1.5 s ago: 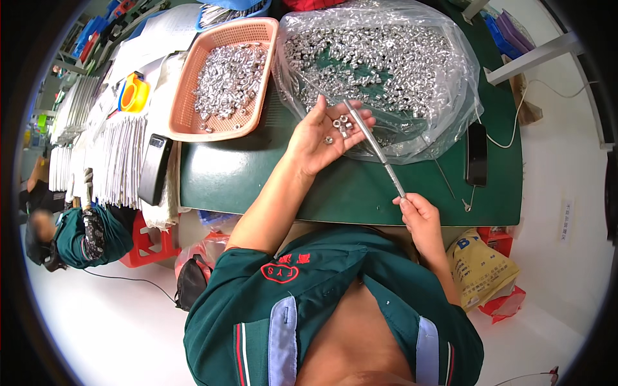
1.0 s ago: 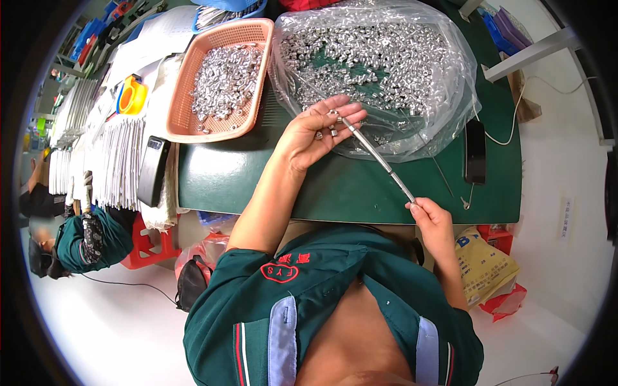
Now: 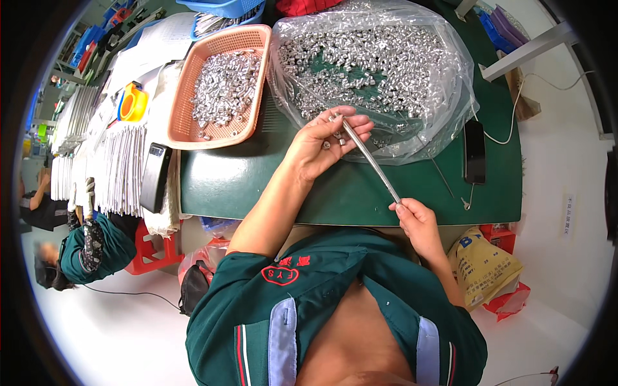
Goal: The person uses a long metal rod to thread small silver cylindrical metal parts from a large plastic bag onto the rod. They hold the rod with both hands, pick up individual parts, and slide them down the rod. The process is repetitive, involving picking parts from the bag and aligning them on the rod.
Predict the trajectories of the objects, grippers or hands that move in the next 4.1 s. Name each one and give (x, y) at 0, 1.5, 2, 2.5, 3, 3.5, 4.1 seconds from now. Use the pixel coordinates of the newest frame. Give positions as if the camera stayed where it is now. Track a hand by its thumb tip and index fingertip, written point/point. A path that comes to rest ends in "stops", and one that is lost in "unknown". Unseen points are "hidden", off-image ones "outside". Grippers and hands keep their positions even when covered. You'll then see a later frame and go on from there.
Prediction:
handful of small silver parts: (336, 137) (330, 135) (327, 134) (335, 136) (319, 124) (313, 125) (315, 121)
left hand: (337, 113)/(351, 110) (326, 107)/(343, 117) (318, 104)/(336, 114) (330, 106)/(352, 113) (310, 101)/(329, 90) (324, 112)/(326, 88) (329, 112)/(333, 100)
right hand: (399, 209)/(392, 210) (402, 209)/(398, 207) (395, 214)/(386, 221) (390, 205)/(384, 211) (398, 212)/(393, 219) (396, 215)/(392, 223) (394, 211)/(397, 217)

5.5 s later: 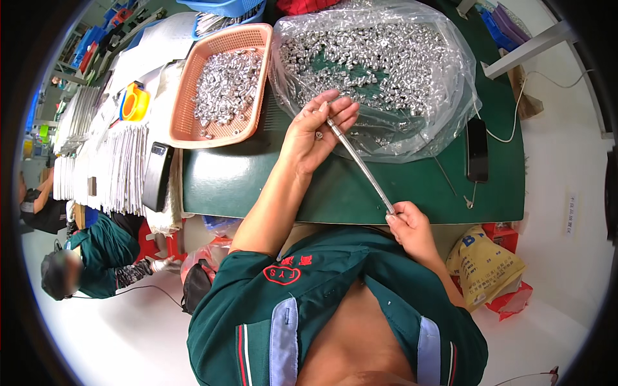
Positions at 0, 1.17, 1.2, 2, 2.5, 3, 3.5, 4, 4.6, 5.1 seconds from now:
long metal rod: (361, 166) (364, 161) (363, 161) (358, 167) (364, 158) (361, 177) (367, 180) (359, 178) (321, 113) (264, 121)
left hand: (324, 104)/(335, 92) (310, 95)/(343, 94) (309, 95)/(344, 94) (315, 98)/(341, 110) (299, 94)/(353, 101) (286, 87)/(345, 90) (342, 108)/(375, 125) (322, 90)/(367, 100) (329, 153)/(354, 151) (251, 98)/(270, 105)
right hand: (390, 216)/(388, 215) (390, 215)/(387, 209) (390, 216)/(388, 210) (387, 221)/(380, 223) (389, 212)/(387, 209) (398, 223)/(397, 218) (401, 223)/(401, 218) (388, 227)/(383, 226) (354, 179)/(352, 141) (303, 177)/(295, 134)

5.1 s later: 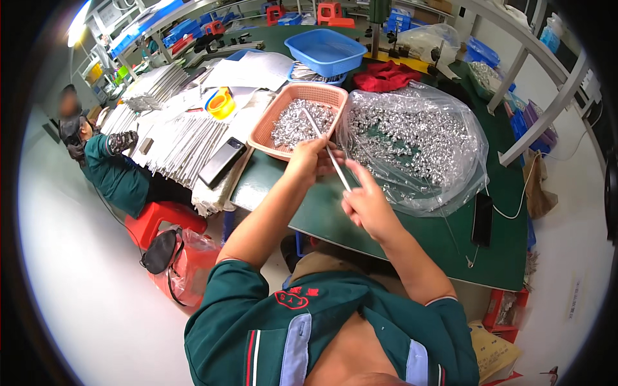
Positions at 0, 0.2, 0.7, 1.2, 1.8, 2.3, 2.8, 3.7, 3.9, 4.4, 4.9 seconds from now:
long metal rod: (328, 152) (346, 184) (410, 212) (409, 206) (405, 209) (416, 202) (409, 202) (408, 215) (398, 212) (399, 208) (404, 208)
handful of small silver parts: hidden hidden hidden hidden hidden (389, 120) (377, 163) (376, 169) stops
left hand: (323, 135)/(333, 146) (301, 117)/(311, 128) (329, 109)/(329, 111) (410, 134)/(399, 123) (420, 134)/(413, 129) (385, 107)/(397, 112) (380, 144)/(389, 155) (389, 160)/(387, 171) (383, 150)/(387, 164) (377, 148)/(385, 159) (373, 147)/(384, 156)
right hand: (345, 194)/(347, 166) (377, 237)/(378, 204) (421, 250)/(423, 251) (422, 252)/(425, 253) (419, 255)/(423, 255) (425, 250)/(426, 251) (424, 253)/(420, 249) (433, 260)/(436, 253) (416, 263)/(410, 259) (422, 257)/(422, 251) (420, 258)/(418, 252)

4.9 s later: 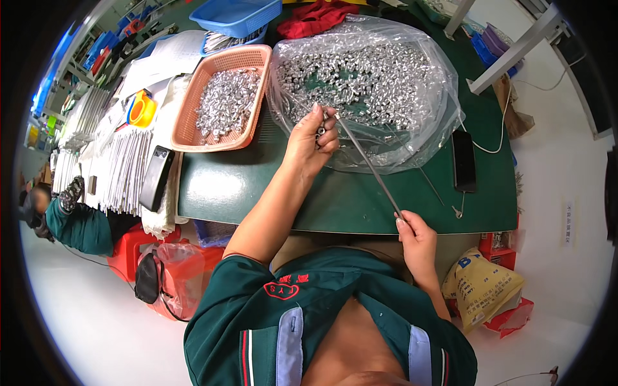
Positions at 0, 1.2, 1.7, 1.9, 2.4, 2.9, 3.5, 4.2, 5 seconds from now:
handful of small silver parts: (322, 128) (323, 129) (321, 134) (322, 135) (332, 142) (319, 134) (324, 143) (322, 138) (326, 135)
left hand: (314, 105)/(331, 112) (316, 107)/(334, 115) (321, 109)/(338, 117) (329, 112)/(340, 119) (342, 121)/(352, 129) (321, 113)/(333, 116) (329, 115)/(340, 119) (326, 117)/(337, 110) (326, 113)/(340, 112)
right hand: (400, 222)/(398, 214) (392, 222)/(388, 218) (396, 223)/(391, 218) (403, 222)/(402, 215) (392, 224)/(382, 226) (396, 231)/(389, 227) (393, 224)/(387, 221) (401, 229)/(394, 226) (392, 226)/(384, 223)

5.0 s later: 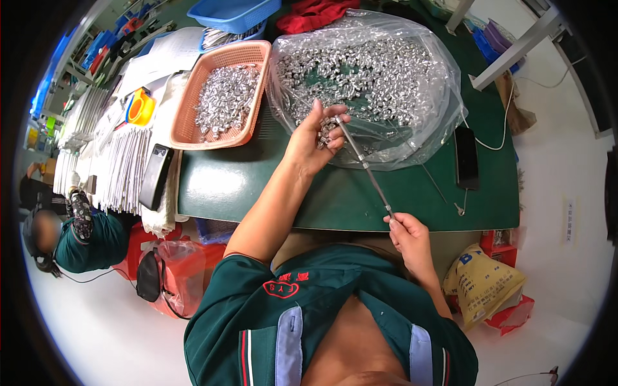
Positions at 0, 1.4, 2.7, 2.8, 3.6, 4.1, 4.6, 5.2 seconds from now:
left hand: (327, 109)/(341, 108) (325, 107)/(344, 111) (320, 104)/(354, 122) (317, 102)/(345, 114) (324, 111)/(335, 107) (327, 116)/(337, 113) (330, 116)/(339, 115) (330, 118)/(342, 113)

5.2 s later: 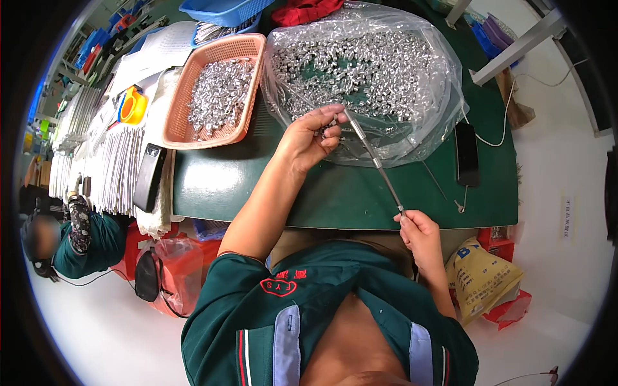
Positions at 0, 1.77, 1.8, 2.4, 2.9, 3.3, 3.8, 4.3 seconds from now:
left hand: (329, 113)/(340, 108) (332, 115)/(339, 116) (332, 114)/(339, 116) (332, 109)/(345, 120) (327, 108)/(346, 114) (320, 104)/(332, 106) (329, 109)/(345, 116) (329, 119)/(340, 112)

